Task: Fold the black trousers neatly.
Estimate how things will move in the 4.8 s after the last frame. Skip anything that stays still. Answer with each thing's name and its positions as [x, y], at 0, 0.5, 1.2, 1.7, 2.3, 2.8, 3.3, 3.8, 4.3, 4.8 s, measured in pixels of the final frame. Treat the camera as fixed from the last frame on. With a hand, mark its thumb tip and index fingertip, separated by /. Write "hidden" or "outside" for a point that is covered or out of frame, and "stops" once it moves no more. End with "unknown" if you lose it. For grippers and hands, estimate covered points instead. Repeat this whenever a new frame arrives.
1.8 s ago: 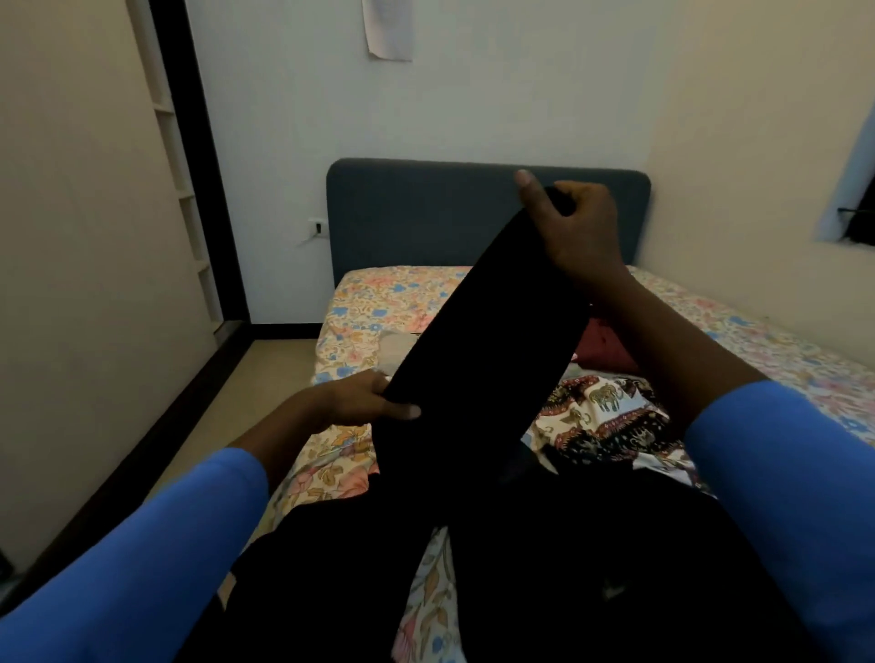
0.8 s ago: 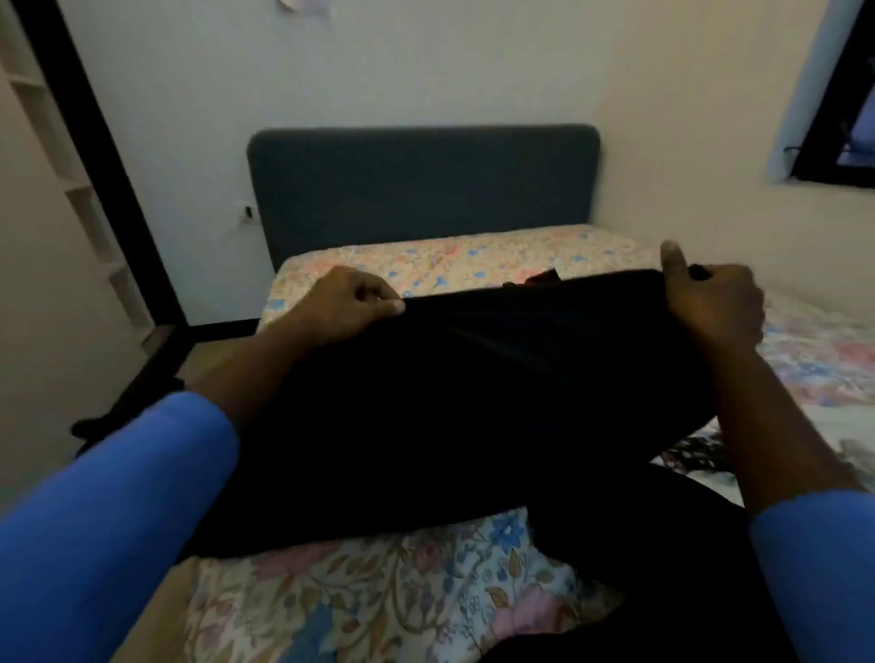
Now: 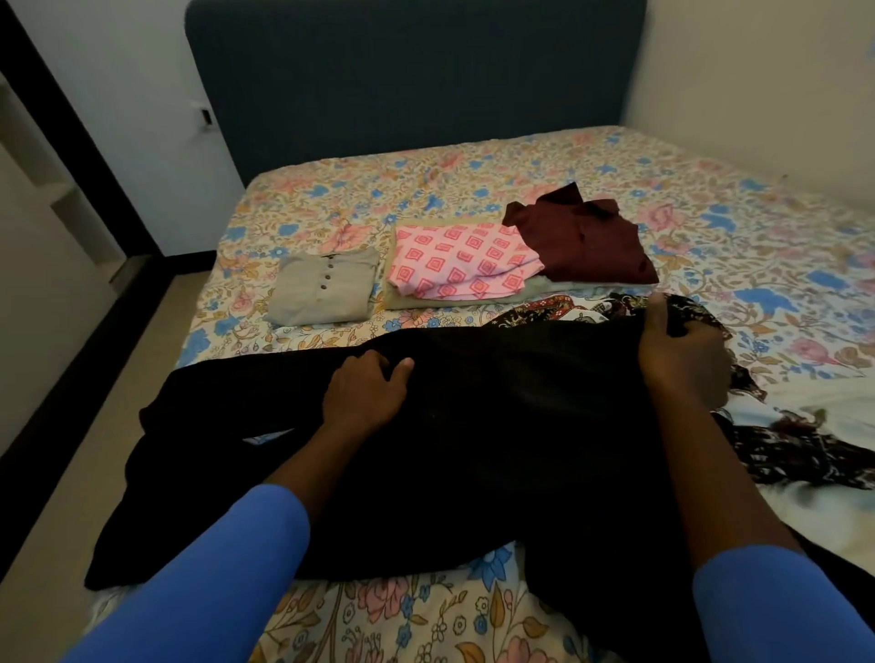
black trousers: [437, 451] [432, 444] [326, 208] [545, 393] [476, 408] [348, 441] [318, 441] [335, 427] [383, 414] [305, 451]
left hand: [412, 356]/[390, 372] [434, 311]/[436, 323] outside [549, 262]/[545, 264] [436, 358]/[430, 337] [189, 432]/[186, 415] [171, 389]/[162, 394] [110, 386]/[97, 376] [199, 422]/[189, 388] [55, 378]/[68, 379]
right hand: [662, 289]/[663, 340] [620, 350]/[638, 345] unknown

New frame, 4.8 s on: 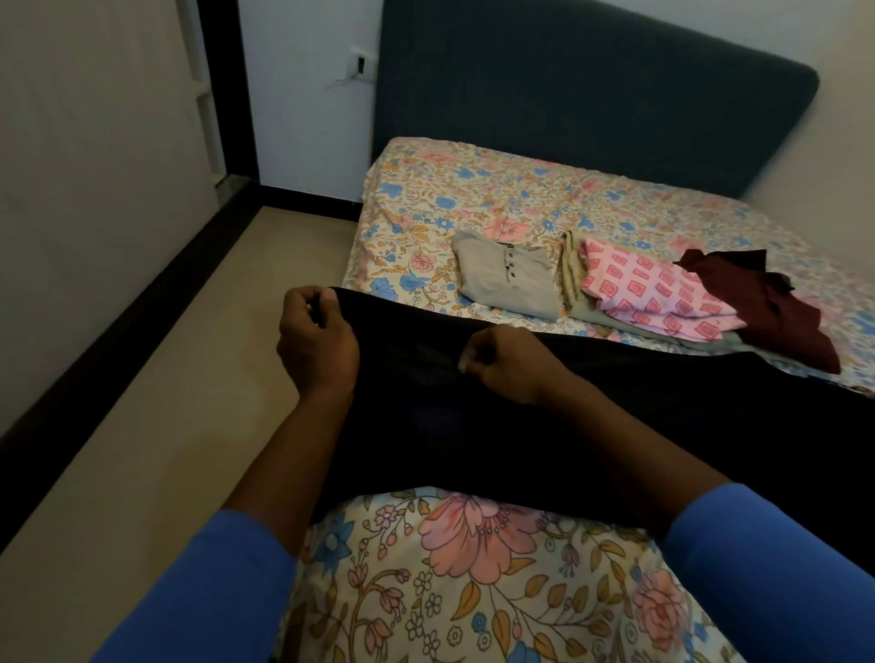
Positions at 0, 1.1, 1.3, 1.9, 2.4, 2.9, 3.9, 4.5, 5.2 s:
black trousers: [554, 444] [528, 394] [483, 400] [614, 431] [598, 423] [567, 381] [557, 383] [480, 423] [507, 419]
left hand: [320, 291]/[326, 296] [345, 250]/[311, 222] [383, 296]/[362, 288] [438, 362]/[435, 352] [456, 351]/[449, 349] [431, 239]/[423, 243] [306, 320]/[305, 315] [322, 356]/[305, 353] [314, 357]/[305, 362]
right hand: [459, 360]/[460, 359] [463, 220]/[459, 215] [442, 253]/[447, 242] [635, 392]/[622, 366] [627, 367]/[621, 358] [628, 290]/[629, 293] [384, 379]/[375, 339] [335, 297]/[359, 284] [406, 319]/[407, 301]

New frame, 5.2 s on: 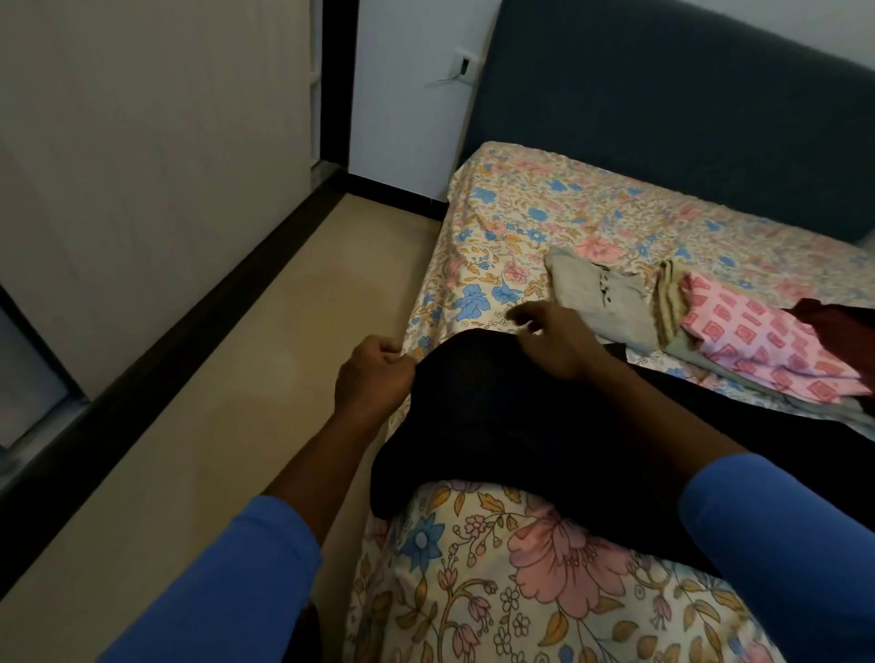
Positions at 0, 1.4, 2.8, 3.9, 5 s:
black trousers: [602, 451] [643, 438] [635, 456] [641, 470] outside
left hand: [416, 356]/[406, 359] [395, 435]/[377, 375] [400, 379]/[397, 408] [423, 364]/[409, 371] [730, 552]/[692, 496]
right hand: [507, 332]/[507, 313] [471, 305]/[476, 294] [428, 350]/[425, 347] [375, 469]/[390, 438] outside

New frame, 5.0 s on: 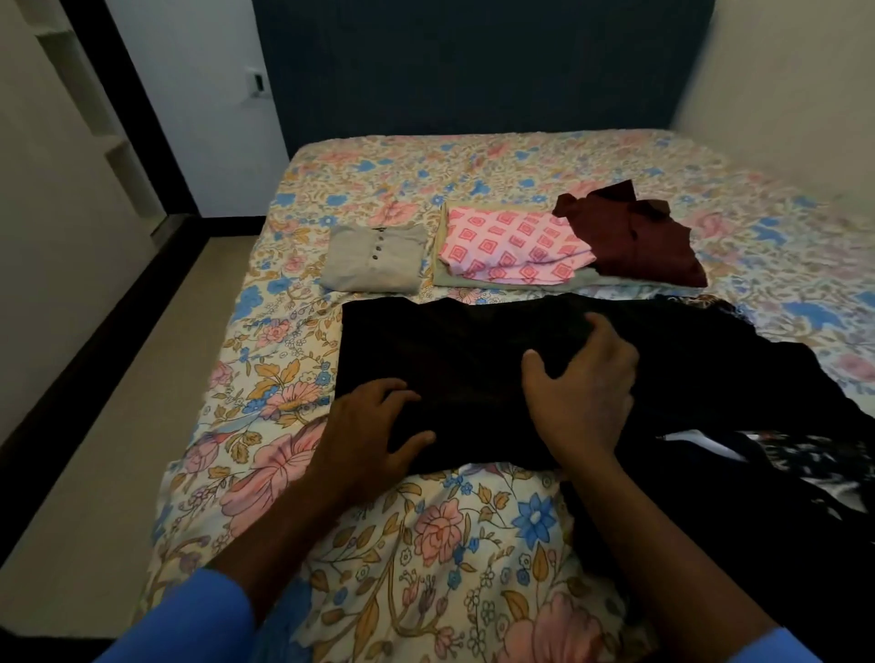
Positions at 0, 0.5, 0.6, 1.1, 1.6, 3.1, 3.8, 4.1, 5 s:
black trousers: [567, 376] [543, 387] [553, 387] [535, 380] [528, 378] [519, 380] [535, 394] [546, 394] [626, 363]
left hand: [430, 435]/[416, 401] [441, 408]/[419, 420] [443, 385]/[432, 371] [442, 396]/[438, 371] [337, 398]/[329, 399] [362, 470]/[359, 438] [342, 503]/[338, 480] [357, 387]/[326, 396] [659, 258]/[663, 256]
right hand: [526, 347]/[572, 326] [528, 322]/[532, 312] [475, 324]/[507, 321] [443, 302]/[438, 288] [337, 479]/[338, 460] [538, 372]/[577, 362] [567, 422]/[589, 387] [455, 422]/[480, 375] [807, 335]/[810, 363]

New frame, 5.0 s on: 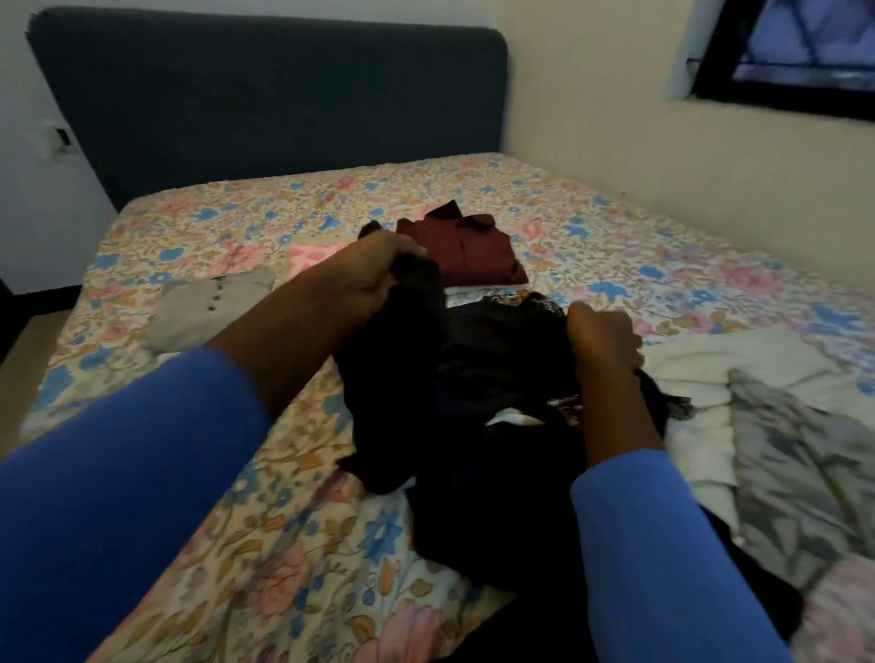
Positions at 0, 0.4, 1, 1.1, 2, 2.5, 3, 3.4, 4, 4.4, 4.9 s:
black trousers: [444, 362] [470, 353] [477, 361] [477, 360] [497, 354] [497, 359] [470, 352] [463, 355] [266, 350] [247, 528] [252, 526]
left hand: [439, 266]/[437, 265] [561, 307]/[560, 293] [502, 330]/[484, 321] [478, 321]/[461, 320] [513, 287]/[501, 283] [513, 300]/[517, 296] [540, 334]/[546, 328] [554, 322]/[516, 296] [215, 192]/[208, 176] [131, 410]/[152, 432] [155, 381]/[153, 390]
right hand: [572, 308]/[589, 330] [579, 319]/[596, 346] [578, 293]/[568, 305] [598, 310]/[586, 315] [541, 334]/[558, 318] [535, 346]/[524, 300] [561, 277]/[557, 295] [545, 243]/[528, 276] [355, 264]/[358, 204] [319, 396]/[343, 409] [359, 369]/[371, 379]

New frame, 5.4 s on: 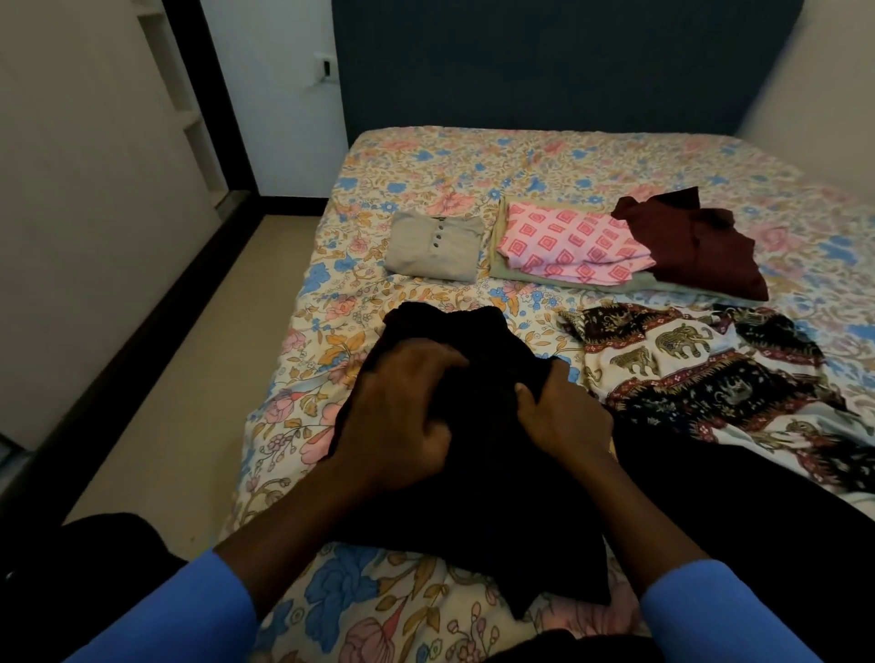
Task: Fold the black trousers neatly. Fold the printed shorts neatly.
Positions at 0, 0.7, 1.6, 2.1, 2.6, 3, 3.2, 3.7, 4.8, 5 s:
black trousers: [472, 451] [462, 451] [454, 380] [472, 374] [461, 372] [468, 360] [472, 361] [465, 353] [569, 224] [569, 224]
elephant-print shorts: [711, 390] [711, 390] [711, 390] [711, 390] [711, 390] [711, 390] [711, 390] [711, 390] [690, 412] [686, 379]
left hand: [449, 435]/[475, 389] [412, 414]/[344, 395] [401, 306]/[406, 306] [404, 384]/[403, 377] [441, 323]/[421, 313] [448, 301]/[422, 278] [445, 290]/[415, 257] [423, 333]/[404, 329] [535, 321]/[521, 305] [540, 351]/[528, 339]
right hand: [520, 383]/[554, 368] [489, 447]/[533, 424] [560, 343]/[548, 342] [534, 330]/[539, 333] [534, 313]/[550, 327] [569, 297]/[568, 296] [559, 306]/[571, 313] [510, 353]/[527, 346] [656, 345]/[685, 326] [666, 323]/[676, 311]

